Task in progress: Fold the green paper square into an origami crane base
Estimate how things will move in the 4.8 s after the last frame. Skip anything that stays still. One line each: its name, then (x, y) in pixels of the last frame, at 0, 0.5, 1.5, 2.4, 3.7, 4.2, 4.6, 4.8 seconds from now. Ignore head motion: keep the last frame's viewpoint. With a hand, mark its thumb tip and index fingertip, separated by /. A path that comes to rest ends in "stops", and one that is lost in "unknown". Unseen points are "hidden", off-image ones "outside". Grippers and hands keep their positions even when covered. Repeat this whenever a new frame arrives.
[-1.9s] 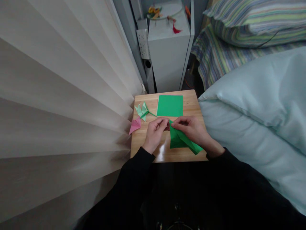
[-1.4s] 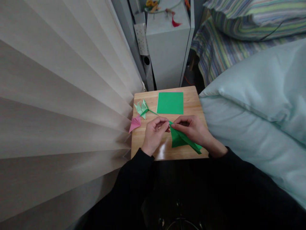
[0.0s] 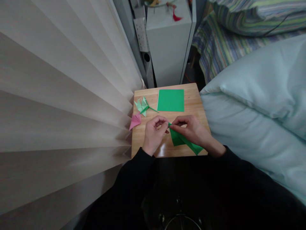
creased green origami paper: (182, 138) (181, 139) (179, 141) (186, 140) (180, 144) (170, 133) (177, 140) (177, 143)
left hand: (170, 123)/(168, 124) (167, 121)/(168, 126) (171, 123)/(168, 128) (175, 132)/(174, 130) (174, 127)/(168, 121) (159, 121)/(157, 115) (171, 131)/(165, 110) (172, 132)/(167, 120)
right hand: (170, 127)/(172, 131) (170, 126)/(171, 130) (167, 129)/(171, 132) (179, 136)/(180, 136) (176, 141)/(181, 141) (178, 132)/(177, 118) (183, 125)/(182, 120) (180, 133)/(179, 125)

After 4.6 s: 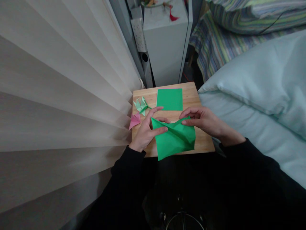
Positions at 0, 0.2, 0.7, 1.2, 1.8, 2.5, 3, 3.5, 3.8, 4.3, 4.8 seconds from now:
creased green origami paper: (175, 138) (176, 141) (176, 141) (176, 141) (178, 145) (178, 147) (180, 151) (180, 156) (180, 158) (178, 148) (176, 134)
left hand: (169, 129)/(163, 109) (170, 130)/(166, 119) (171, 127)/(165, 115) (172, 129)/(172, 125) (173, 132)/(172, 128) (173, 133)/(172, 131) (174, 137)/(173, 137) (175, 142)/(171, 135) (176, 143)/(171, 135) (170, 135)/(167, 135) (164, 126)/(162, 125)
right hand: (181, 124)/(181, 119) (178, 131)/(177, 123) (176, 129)/(176, 124) (175, 128)/(174, 124) (174, 131)/(173, 126) (174, 132)/(175, 133) (172, 138)/(174, 136) (170, 146)/(174, 141) (170, 146)/(174, 142) (175, 128)/(180, 129) (179, 124)/(182, 119)

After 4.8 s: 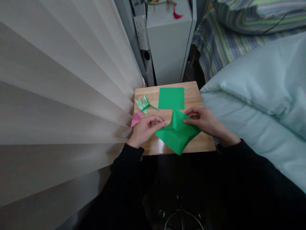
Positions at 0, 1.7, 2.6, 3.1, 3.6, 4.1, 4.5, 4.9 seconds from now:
creased green origami paper: (178, 132) (171, 116) (171, 131) (174, 131) (178, 145) (171, 128) (165, 127) (175, 132)
left hand: (166, 124)/(164, 124) (164, 124)/(163, 117) (163, 120)/(162, 121) (163, 123)/(164, 123) (179, 143)/(176, 144) (168, 123)/(168, 122) (161, 117)/(158, 114) (167, 125)/(165, 122)

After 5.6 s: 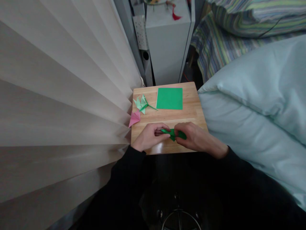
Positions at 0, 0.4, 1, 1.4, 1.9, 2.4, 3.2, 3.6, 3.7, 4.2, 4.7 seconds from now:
creased green origami paper: (173, 134) (177, 138) (176, 138) (178, 137) (180, 138) (177, 137) (171, 134) (171, 135) (171, 134) (169, 137) (172, 133)
left hand: (170, 136)/(170, 133) (167, 129)/(164, 129) (160, 128)/(156, 128) (163, 131)/(159, 131) (172, 134)/(166, 133) (167, 131)/(165, 131) (160, 118)/(157, 117) (169, 125)/(164, 123) (169, 125)/(165, 124) (159, 117)/(155, 123) (161, 118)/(164, 115)
right hand: (177, 137)/(177, 139) (173, 131)/(179, 138) (181, 126)/(193, 137) (179, 127)/(186, 135) (173, 146)/(177, 142) (180, 138)/(183, 142) (176, 131)/(175, 126) (175, 130)/(176, 133) (175, 129)/(176, 132) (176, 130)/(177, 135) (178, 125)/(181, 132)

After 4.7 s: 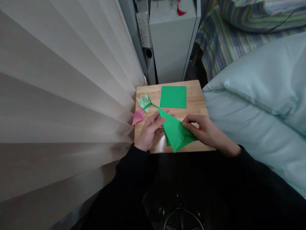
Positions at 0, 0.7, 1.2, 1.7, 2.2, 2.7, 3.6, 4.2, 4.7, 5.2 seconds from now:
creased green origami paper: (176, 132) (173, 127) (178, 130) (174, 131) (173, 130) (172, 130) (170, 132) (171, 131) (170, 130) (171, 128)
left hand: (165, 116)/(168, 113) (169, 118)/(174, 120) (179, 124)/(178, 118) (175, 121)/(175, 121) (172, 118)/(168, 119) (171, 117)/(166, 119) (165, 115)/(161, 118) (173, 121)/(170, 122) (164, 116)/(163, 119) (159, 114)/(158, 116)
right hand: (182, 123)/(185, 131) (175, 134)/(173, 130) (178, 126)/(182, 131) (174, 129)/(177, 134) (174, 127)/(179, 131) (172, 129)/(179, 130) (173, 131)/(176, 125) (173, 130)/(178, 126) (174, 129)/(178, 127) (177, 127)/(179, 127)

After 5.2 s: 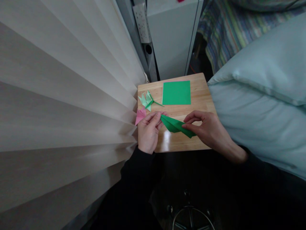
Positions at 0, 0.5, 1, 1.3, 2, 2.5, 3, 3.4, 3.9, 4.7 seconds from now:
creased green origami paper: (175, 126) (176, 129) (183, 142) (187, 147) (188, 145) (188, 139) (189, 141) (189, 142) (189, 144) (189, 148)
left hand: (162, 112)/(161, 114) (173, 118)/(170, 118) (176, 129)/(173, 127) (176, 131)/(175, 128) (177, 130)/(176, 129) (176, 128)/(176, 128) (174, 127)/(175, 129) (173, 128)/(175, 127) (174, 129)/(174, 130) (178, 130)/(177, 131)
right hand: (182, 125)/(185, 124) (180, 126)/(182, 127) (180, 134)/(182, 138) (181, 136)/(182, 141) (182, 134)/(184, 139) (183, 132)/(184, 136) (182, 133)/(184, 138) (182, 133)/(184, 138) (182, 133)/(184, 138) (178, 135)/(179, 139)

